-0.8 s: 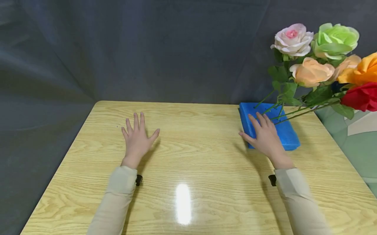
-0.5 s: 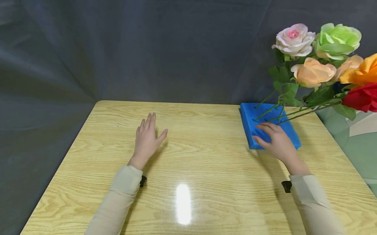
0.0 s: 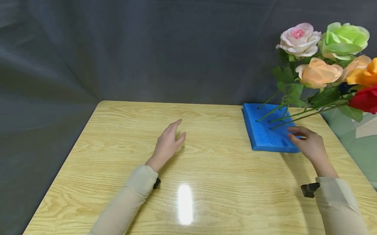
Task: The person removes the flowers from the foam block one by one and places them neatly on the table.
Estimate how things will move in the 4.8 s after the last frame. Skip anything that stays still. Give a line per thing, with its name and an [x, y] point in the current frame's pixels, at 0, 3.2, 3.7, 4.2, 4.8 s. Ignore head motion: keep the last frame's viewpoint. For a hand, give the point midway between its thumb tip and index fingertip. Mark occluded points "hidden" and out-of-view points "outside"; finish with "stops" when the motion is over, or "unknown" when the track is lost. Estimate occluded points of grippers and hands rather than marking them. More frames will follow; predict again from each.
large orange rose: [363, 79] hidden hidden [371, 80] hidden
left hand: [188, 126] [242, 118] [256, 117] [260, 117] unknown

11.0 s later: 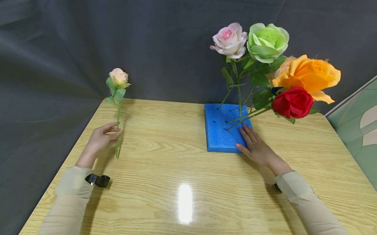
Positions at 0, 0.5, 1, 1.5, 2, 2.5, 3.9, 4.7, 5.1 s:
peach rose: [119, 104] [114, 112] [113, 119] [114, 120] stops
left hand: [123, 127] [115, 133] [112, 136] [111, 137] [109, 135] [126, 124] [208, 120] [232, 126] [237, 125]

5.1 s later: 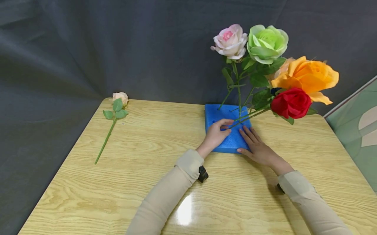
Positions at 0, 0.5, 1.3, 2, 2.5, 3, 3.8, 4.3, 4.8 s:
red rose: [283, 106] [284, 108] [197, 87] [199, 88] [192, 83] [186, 77] [175, 80] [171, 80] [167, 82]
left hand: [237, 125] [240, 126] [225, 120] [226, 121] [222, 117] [218, 111] [200, 108] [192, 110] [183, 110]

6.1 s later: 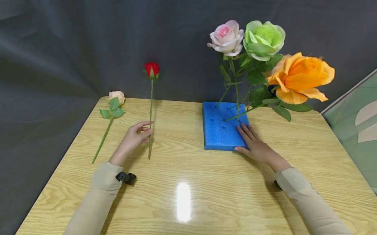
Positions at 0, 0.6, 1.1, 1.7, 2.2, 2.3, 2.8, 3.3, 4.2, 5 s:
red rose: [151, 103] [140, 113] [134, 118] [126, 120] [123, 123] stops
left hand: [157, 126] [143, 133] [136, 136] [126, 136] [123, 137] [123, 137] [123, 138] [122, 140] [144, 129] [198, 122]

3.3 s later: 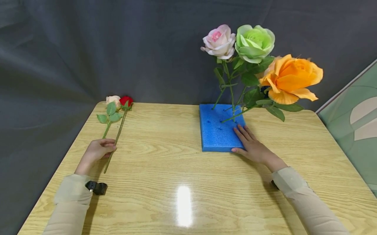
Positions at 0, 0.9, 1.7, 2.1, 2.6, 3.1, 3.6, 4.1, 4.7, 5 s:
large orange rose: [282, 86] [282, 86] [282, 86] [282, 86] [282, 86] [282, 86] [282, 86] [282, 97] [251, 95] [231, 89]
left hand: [120, 144] [141, 132] [195, 124] [208, 118] [222, 119] [232, 119] [234, 118] [236, 121] [234, 119] [231, 117]

